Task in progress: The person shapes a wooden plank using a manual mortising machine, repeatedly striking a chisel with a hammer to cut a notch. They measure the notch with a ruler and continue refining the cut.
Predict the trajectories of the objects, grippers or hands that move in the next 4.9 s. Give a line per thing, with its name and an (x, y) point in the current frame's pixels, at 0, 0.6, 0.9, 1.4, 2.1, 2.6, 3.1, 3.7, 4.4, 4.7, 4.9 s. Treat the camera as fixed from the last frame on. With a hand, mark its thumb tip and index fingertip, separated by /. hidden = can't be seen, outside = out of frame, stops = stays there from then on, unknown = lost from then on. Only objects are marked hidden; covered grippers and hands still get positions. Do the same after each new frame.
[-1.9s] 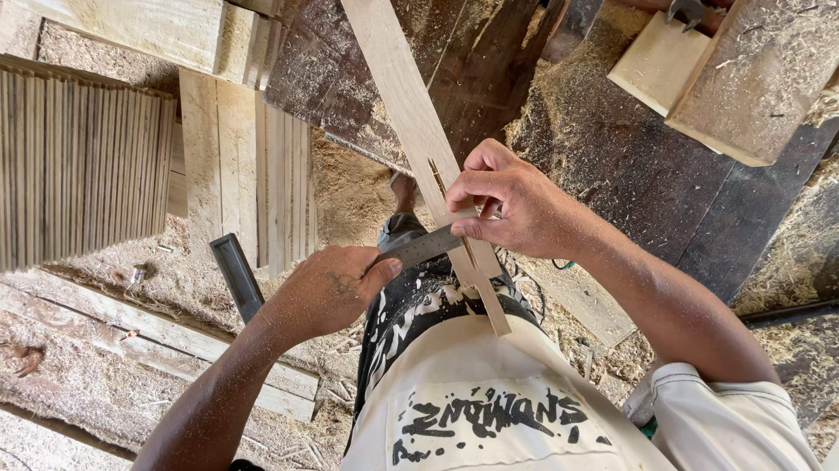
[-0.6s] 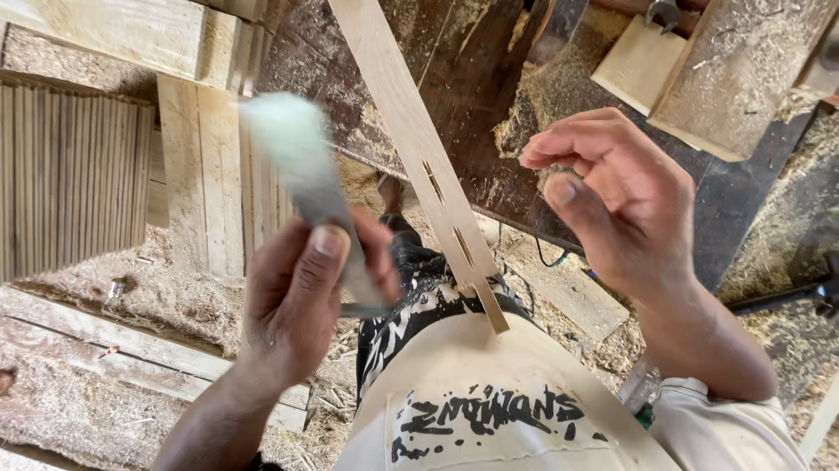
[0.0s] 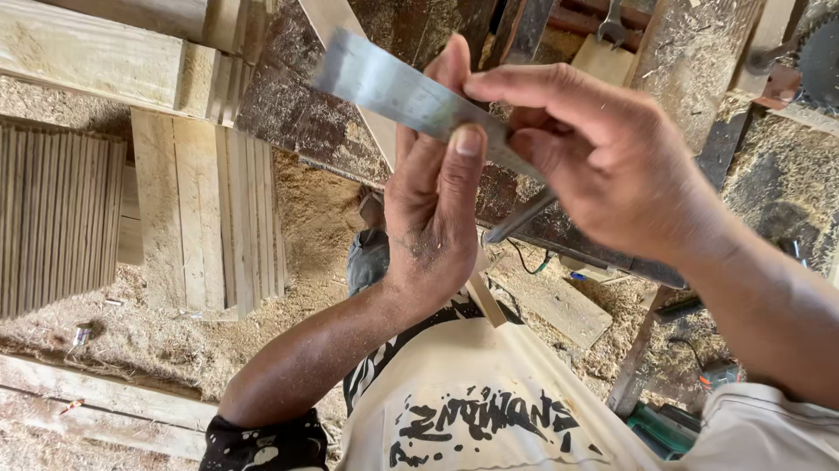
light wooden plank with mortises and tenons: (374, 111) (374, 111) (374, 111) (374, 111) (374, 111) (370, 85) (377, 68) (394, 87) (388, 88) (386, 84) (386, 81)
steel try square with black handle: (478, 131) (624, 175) (610, 188) (600, 190) (602, 193) (605, 194) (610, 194) (609, 202) (600, 194) stops
left hand: (463, 142)/(471, 76) (405, 242)/(406, 230) (415, 236)/(409, 225) (447, 271)/(420, 255) (451, 260)/(424, 251) (455, 236)/(463, 215) (468, 238)/(464, 219) (478, 244)/(474, 224) (474, 249)/(458, 236) stops
right hand: (517, 127)/(477, 99) (552, 220)/(579, 209) (527, 227)/(557, 220) (520, 228)/(552, 222) (524, 232)/(556, 224) (522, 234)/(549, 221) (521, 235)/(550, 233) (515, 233)/(555, 240) (515, 230)/(539, 226) (517, 230)/(549, 233) (517, 229)/(548, 231)

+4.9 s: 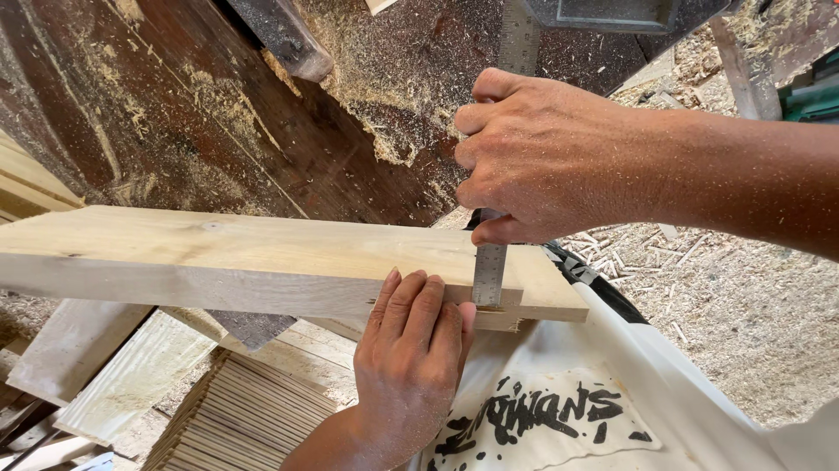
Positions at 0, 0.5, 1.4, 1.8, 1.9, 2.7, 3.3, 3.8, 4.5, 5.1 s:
left hand: (472, 306)/(448, 302) (469, 307)/(448, 306) (473, 310)/(448, 301) (472, 310)/(448, 303) (472, 311)/(448, 304) (470, 323)/(479, 280) (466, 322)/(458, 305) (470, 314)/(451, 310) (449, 323)/(440, 320) (451, 325)/(441, 324)

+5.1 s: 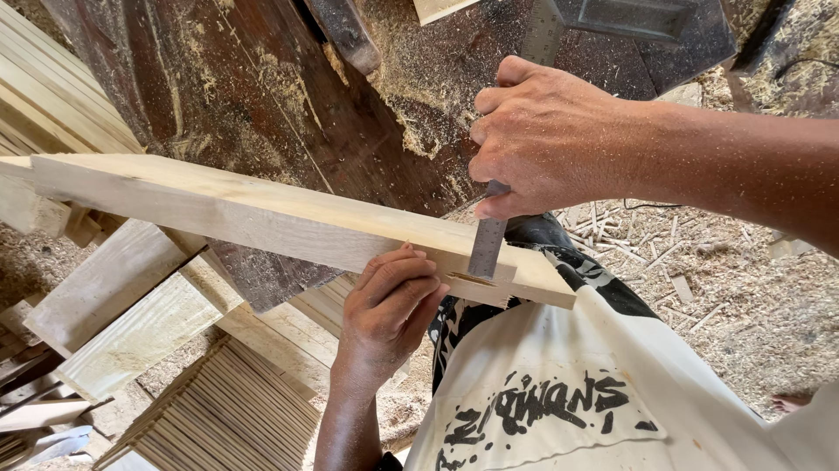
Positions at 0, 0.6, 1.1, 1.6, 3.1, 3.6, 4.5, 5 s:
light wooden plank with mortises and tenons: (275, 220) (276, 220) (280, 217) (317, 230) (398, 259) stops
steel try square with black handle: (524, 94) (527, 95) (588, 102) (656, 409) (449, 399) stops
left hand: (449, 290)/(440, 286) (450, 290)/(442, 285) (436, 290)/(428, 275) (354, 281)/(415, 243) (360, 279)/(428, 225) (361, 280)/(431, 222) (360, 282)/(432, 228) (354, 281)/(424, 229)
right hand: (485, 214)/(511, 179) (487, 214)/(509, 180) (500, 178)/(535, 142) (676, 382)/(655, 367) (442, 328)/(462, 309) (438, 333)/(462, 309) (439, 330)/(456, 311) (434, 332)/(452, 312)

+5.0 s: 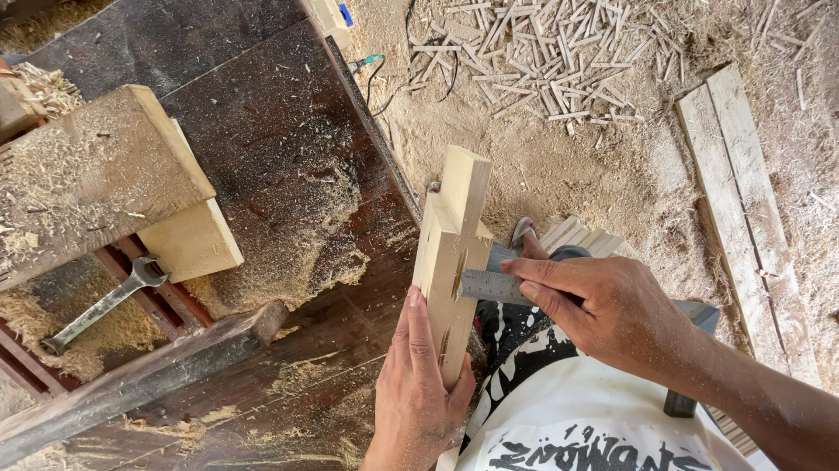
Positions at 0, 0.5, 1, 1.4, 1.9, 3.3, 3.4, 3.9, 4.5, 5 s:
steel try square with black handle: (606, 301) (606, 304) (605, 303) (604, 302) (605, 302) (607, 304) (607, 305) (608, 306) (609, 305) (729, 188)
right hand: (522, 296)/(505, 269) (524, 299)/(508, 272) (523, 296)/(508, 271) (523, 298)/(505, 268) (523, 297)/(509, 271) (527, 298)/(511, 274) (527, 297)/(508, 272) (524, 298)/(508, 274) (528, 302)/(513, 276) (724, 105)/(691, 113)

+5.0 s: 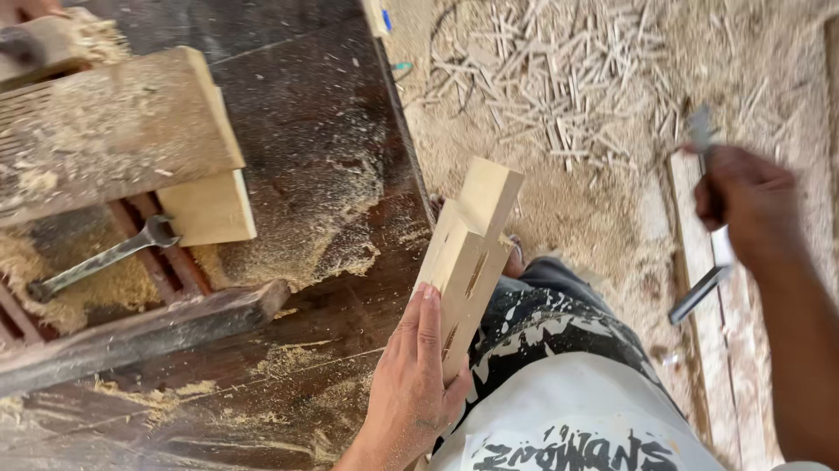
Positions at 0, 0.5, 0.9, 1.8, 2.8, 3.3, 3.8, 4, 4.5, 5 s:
light wooden plank with mortises and tenons: (446, 321) (381, 415) (387, 432) (391, 420) (388, 439) (389, 438) (389, 449) (392, 444) (387, 451) (399, 404)
steel try square with black handle: (718, 235) (663, 231) outside (173, 70) (124, 209) stops
left hand: (459, 368)/(423, 289) (460, 347)/(415, 286) (412, 322)/(374, 307) (343, 336)/(327, 346) (361, 347)/(336, 347) (367, 342)/(344, 342) (371, 340)/(344, 342) (373, 335)/(347, 336) (461, 349)/(405, 340) (430, 400)/(373, 429)
right hand: (724, 160)/(694, 163) (628, 217)/(630, 228) outside (192, 15)/(158, 23) (170, 221)/(201, 216) (398, 18)/(400, 32) (514, 146)/(542, 152) (516, 128)/(544, 148) (504, 150)/(520, 153) (472, 160)/(448, 156)

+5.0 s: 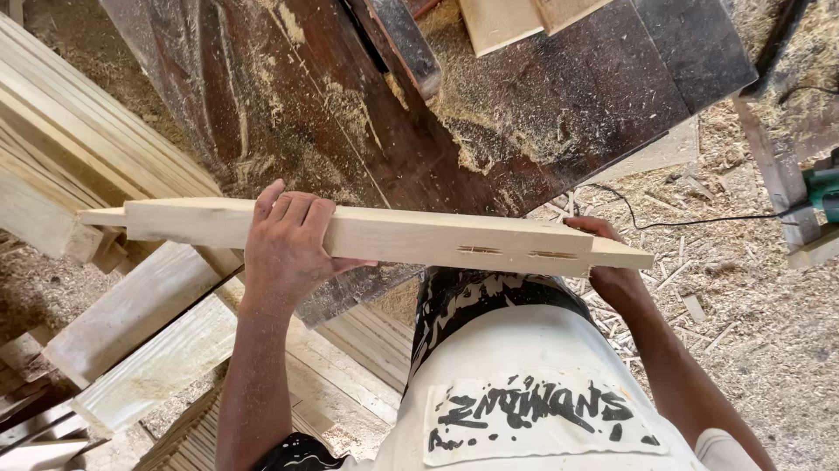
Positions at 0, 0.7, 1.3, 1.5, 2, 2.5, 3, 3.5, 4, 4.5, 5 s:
light wooden plank with mortises and tenons: (361, 235) (382, 264) (447, 262) (457, 259) (446, 256) (587, 233) (565, 178) (405, 214) (409, 141) (365, 40) (365, 7)
left hand: (372, 263)/(328, 216) (375, 306)/(341, 270) (464, 298)/(419, 256) (463, 292)/(416, 249) (463, 290)/(416, 253) (474, 325)/(453, 244) (430, 240)/(477, 206) (412, 254)/(433, 259) (402, 196)/(423, 198) (346, 62)/(375, 51) (353, 30)/(374, 31)
right hand: (575, 244)/(569, 224) (567, 262)/(562, 226) (638, 263)/(645, 237) (621, 260)/(605, 233) (521, 279)/(503, 243) (722, 337)/(799, 294) (534, 333)/(605, 299) (462, 324)/(487, 277) (443, 256)/(474, 227) (376, 110)/(412, 59) (369, 75)/(404, 19)

